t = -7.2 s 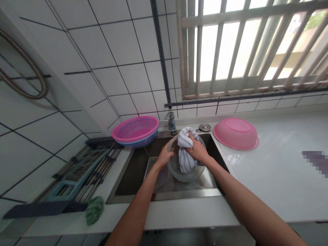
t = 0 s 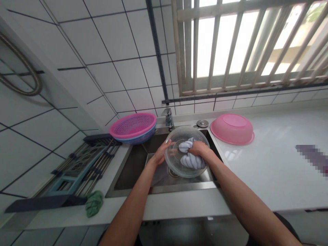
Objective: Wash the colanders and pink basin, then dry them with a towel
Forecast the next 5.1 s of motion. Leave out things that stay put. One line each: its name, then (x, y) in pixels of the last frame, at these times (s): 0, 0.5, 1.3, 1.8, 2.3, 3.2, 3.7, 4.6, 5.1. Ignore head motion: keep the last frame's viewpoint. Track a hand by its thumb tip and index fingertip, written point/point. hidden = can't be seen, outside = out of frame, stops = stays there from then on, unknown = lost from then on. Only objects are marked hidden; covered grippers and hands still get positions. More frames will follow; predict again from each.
clear plastic colander: (187, 152) (188, 152) (179, 148) (187, 156) (188, 154) (194, 152) (190, 151) (189, 151) (186, 150)
white striped towel: (191, 156) (179, 154) (175, 163) (182, 165) (185, 150) (186, 145) (178, 156) (182, 158) (188, 151)
left hand: (172, 140)/(174, 136) (171, 140)/(177, 141) (163, 138)/(166, 137) (168, 140)/(174, 139) (170, 140)/(177, 141) (174, 144)/(177, 139) (173, 141)/(179, 142) (175, 141)/(179, 139) (170, 138)/(173, 138)
right hand: (189, 151)/(192, 149) (174, 152)/(174, 151) (181, 166)/(178, 165) (180, 164)/(174, 164) (186, 142)/(185, 139) (184, 137)/(184, 136) (174, 152)/(175, 148) (182, 151)/(180, 141) (187, 143)/(192, 137)

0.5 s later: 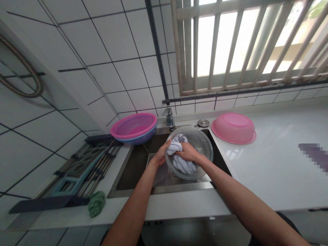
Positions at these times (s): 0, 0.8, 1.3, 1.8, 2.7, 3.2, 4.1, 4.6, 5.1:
clear plastic colander: (189, 152) (180, 147) (188, 156) (189, 154) (195, 152) (191, 151) stops
white striped towel: (180, 154) (176, 163) (183, 165) (186, 150) (187, 145) (179, 156) (183, 158) (189, 151) (181, 155)
left hand: (172, 140)/(177, 141) (164, 138)/(167, 137) (169, 140)/(175, 139) (171, 140)/(177, 141) (175, 144)/(178, 139) (174, 141)/(180, 142) (175, 142)/(179, 139) (170, 138)/(174, 138) (174, 140)/(178, 140)
right hand: (175, 152)/(175, 151) (182, 166)/(179, 165) (181, 164)/(175, 164) (187, 142)/(186, 138) (185, 137)/(184, 136) (175, 152)/(175, 148) (183, 151)/(181, 141) (188, 143)/(192, 137) (176, 161)/(177, 158)

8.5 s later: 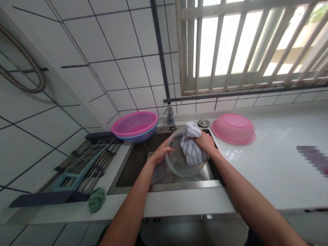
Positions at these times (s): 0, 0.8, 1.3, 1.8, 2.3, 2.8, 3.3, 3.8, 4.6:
clear plastic colander: (186, 153) (183, 159) (181, 150) (179, 151) (183, 149) (183, 146) (189, 151) (188, 150) (187, 148)
white striped towel: (192, 144) (190, 145) (191, 139) (184, 143) (195, 137) (175, 153) (186, 148) (185, 146) (185, 143)
left hand: (173, 150)/(175, 135) (175, 150)/(176, 133) (175, 148)/(172, 131) (177, 146)/(174, 131) (169, 142)/(171, 139) (168, 137)/(172, 137) stops
right hand: (196, 138)/(197, 130) (194, 139)/(191, 133) (194, 134)/(192, 131) (188, 139)/(184, 133) (203, 131)/(201, 124) (176, 160)/(177, 154) (188, 144)/(188, 144) unknown

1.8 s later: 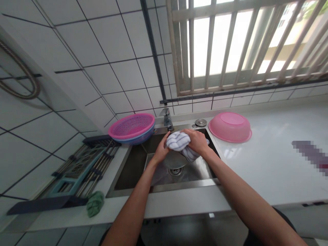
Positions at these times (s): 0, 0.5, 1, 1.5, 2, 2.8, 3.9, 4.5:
clear plastic colander: (177, 152) (181, 149) (181, 147) (187, 151) (185, 150) (185, 148) stops
white striped towel: (181, 143) (192, 137) (173, 153) (184, 148) (183, 146) (183, 143) hidden (181, 155)
left hand: (175, 146)/(171, 131) (167, 142)/(169, 140) (165, 137)/(170, 138) (169, 140)/(174, 140) (165, 138)/(171, 135) (167, 139)/(173, 140) (168, 139)/(170, 137) (166, 136)/(167, 133)
right hand: (185, 139)/(181, 133) (199, 130)/(198, 124) (174, 160)/(175, 155) (186, 144)/(186, 144) unknown

